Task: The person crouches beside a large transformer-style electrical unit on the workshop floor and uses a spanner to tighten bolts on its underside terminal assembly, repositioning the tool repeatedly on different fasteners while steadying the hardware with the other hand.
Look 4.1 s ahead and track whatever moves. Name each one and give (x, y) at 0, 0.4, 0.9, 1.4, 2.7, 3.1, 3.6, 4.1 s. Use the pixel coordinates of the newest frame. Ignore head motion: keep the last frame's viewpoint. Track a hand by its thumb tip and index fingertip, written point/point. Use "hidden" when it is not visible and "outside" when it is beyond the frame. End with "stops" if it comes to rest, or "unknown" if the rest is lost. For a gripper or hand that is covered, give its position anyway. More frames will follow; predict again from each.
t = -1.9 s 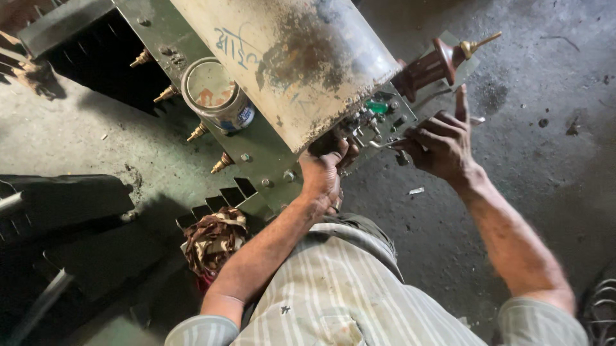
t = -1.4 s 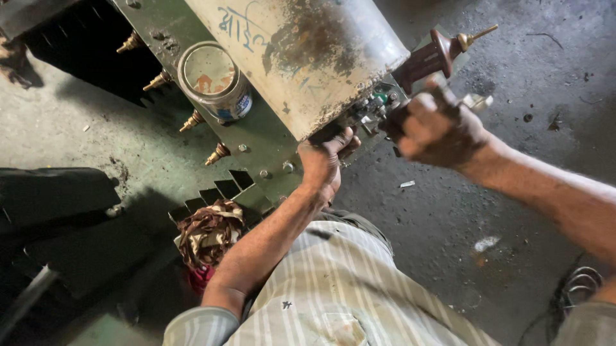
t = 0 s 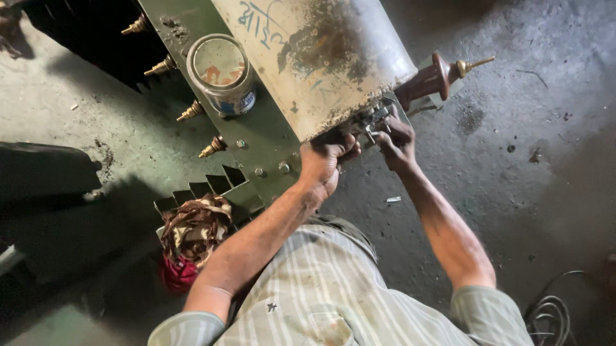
silver offset ring spanner: (383, 140) (430, 140) (435, 133) (442, 122) (442, 154) (455, 110) (457, 97) (424, 101)
left hand: (350, 140)/(346, 128) (348, 142)/(345, 129) (346, 146)/(345, 129) (344, 155)/(341, 133) (322, 146)/(320, 137) (323, 145)/(320, 141) (366, 151)/(363, 133) (371, 134)/(375, 116)
right hand: (374, 125)/(382, 134) (393, 139)/(408, 138) (392, 133)/(412, 146) (403, 127)/(413, 138) (402, 165)/(418, 153) (399, 132)/(424, 110) (398, 119)/(422, 97) (399, 101)/(403, 106)

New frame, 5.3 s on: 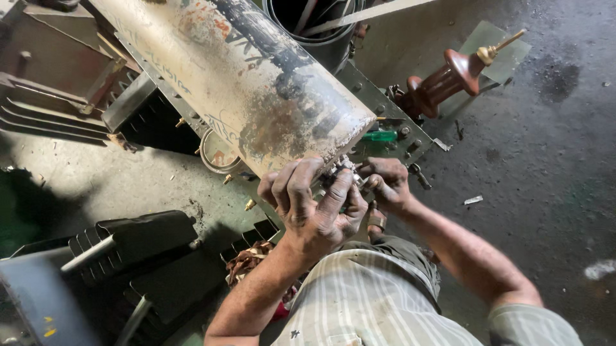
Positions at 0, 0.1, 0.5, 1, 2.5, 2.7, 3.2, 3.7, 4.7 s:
silver offset ring spanner: (373, 180) (373, 181) (353, 206) (351, 222) (432, 236) (415, 233) (429, 226) (418, 233) (394, 202)
left hand: (350, 187)/(348, 171) (350, 186)/(347, 172) (340, 180)/(338, 170) (325, 219)/(322, 204) (362, 166)/(366, 161) (350, 171)/(348, 167) (353, 170)/(344, 171) (344, 179)/(357, 174) (328, 182)/(337, 180)
right hand: (372, 174)/(360, 172) (369, 181)/(357, 180) (355, 197)/(330, 196) (360, 217)/(335, 238) (415, 246)/(411, 232) (409, 242)/(398, 232) (426, 225)/(427, 211) (413, 232)/(414, 227) (389, 207)/(390, 204)

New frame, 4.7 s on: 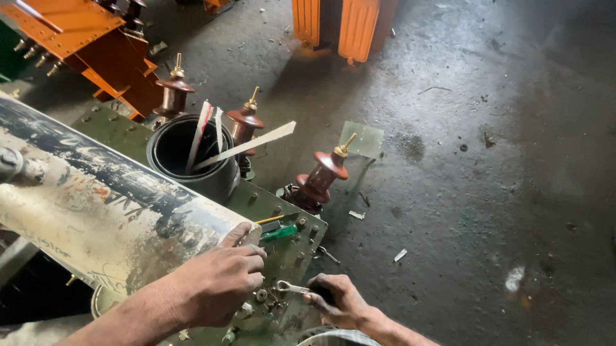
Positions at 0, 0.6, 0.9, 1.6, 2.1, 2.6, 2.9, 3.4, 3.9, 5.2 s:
silver offset ring spanner: (310, 291) (323, 290) (332, 289) (324, 226) (288, 217) (306, 235) (313, 230) (297, 245) (303, 292) (300, 231)
left hand: (233, 296)/(242, 292) (234, 304)/(241, 296) (246, 280)/(252, 276) (269, 286)/(284, 273) (258, 273)/(272, 255) (269, 264)/(286, 252) (284, 263)/(298, 258) (273, 275)/(278, 275) (273, 298)/(278, 291) (267, 270)/(282, 254)
right hand: (306, 298)/(308, 294) (321, 296)/(319, 293) (331, 288)/(330, 281) (304, 247)/(308, 242) (267, 243)/(284, 236) (280, 264)/(299, 248) (294, 254)/(289, 239) (287, 251)/(288, 249) (303, 289)/(295, 288) (306, 245)/(295, 219)

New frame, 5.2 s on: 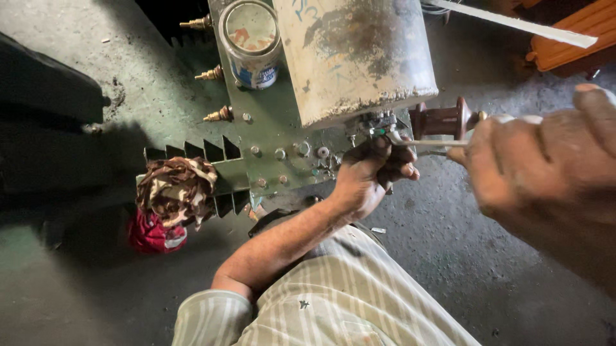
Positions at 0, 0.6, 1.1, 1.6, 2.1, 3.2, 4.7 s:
silver offset ring spanner: (491, 145) (470, 174) (482, 156) (464, 165) (466, 160) (371, 125) (475, 153)
left hand: (381, 143)/(400, 145) (383, 149)/(409, 154) (387, 149)/(412, 157) (374, 143)/(396, 150) (374, 152)/(389, 158) (370, 123)/(363, 131) (370, 141)/(389, 145)
right hand: (482, 161)/(499, 131) (457, 180)/(457, 155) (477, 174)/(483, 151) (461, 178)/(473, 154) (470, 181)/(476, 162) (376, 121)/(380, 122) (459, 155)/(477, 135)

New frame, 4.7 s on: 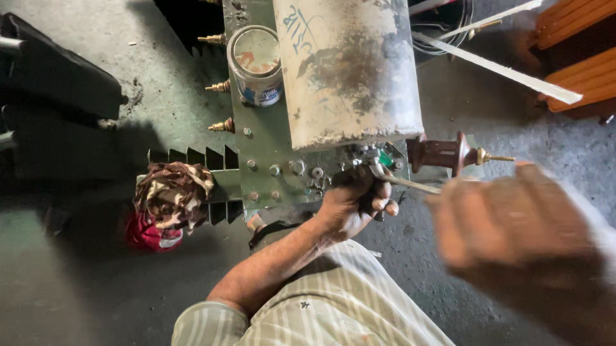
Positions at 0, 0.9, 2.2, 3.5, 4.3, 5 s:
silver offset ring spanner: (457, 196) (477, 223) (420, 201) (450, 189) (450, 225) (415, 211)
left hand: (364, 170)/(382, 175) (366, 187)/(380, 198) (340, 184)/(352, 189) (367, 182)/(373, 197) (361, 191)/(380, 198) (370, 179)/(394, 187)
right hand: (442, 196)/(460, 179) (471, 239)/(495, 215) (431, 210)/(447, 213) (443, 185)/(466, 181) (430, 240)/(460, 224) (391, 217)/(413, 198)

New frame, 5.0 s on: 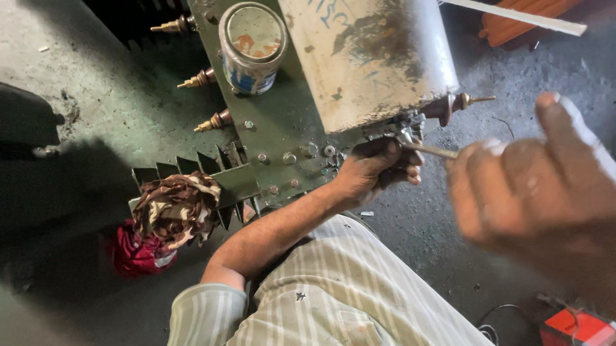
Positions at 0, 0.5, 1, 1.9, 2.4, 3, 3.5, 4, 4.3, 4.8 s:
silver offset ring spanner: (486, 162) (485, 149) (479, 141) (495, 160) (437, 164) (467, 129) (493, 164) (435, 170) (470, 161) (460, 130)
left hand: (392, 144)/(413, 146) (391, 143)/(409, 146) (398, 153)/(409, 158) (391, 146)/(416, 146) (389, 142)/(409, 145) (386, 145)/(391, 144) (385, 148)/(406, 150) (386, 141)/(403, 138) (380, 142)/(401, 145) (380, 142)/(386, 148)
right hand: (461, 174)/(481, 151) (473, 157)/(506, 135) (481, 141)/(502, 131) (471, 184)/(507, 150) (435, 184)/(471, 192) (463, 127)/(482, 119) (478, 183)/(505, 160) (428, 178)/(466, 173) (459, 179)/(478, 157) (464, 134)/(480, 126)

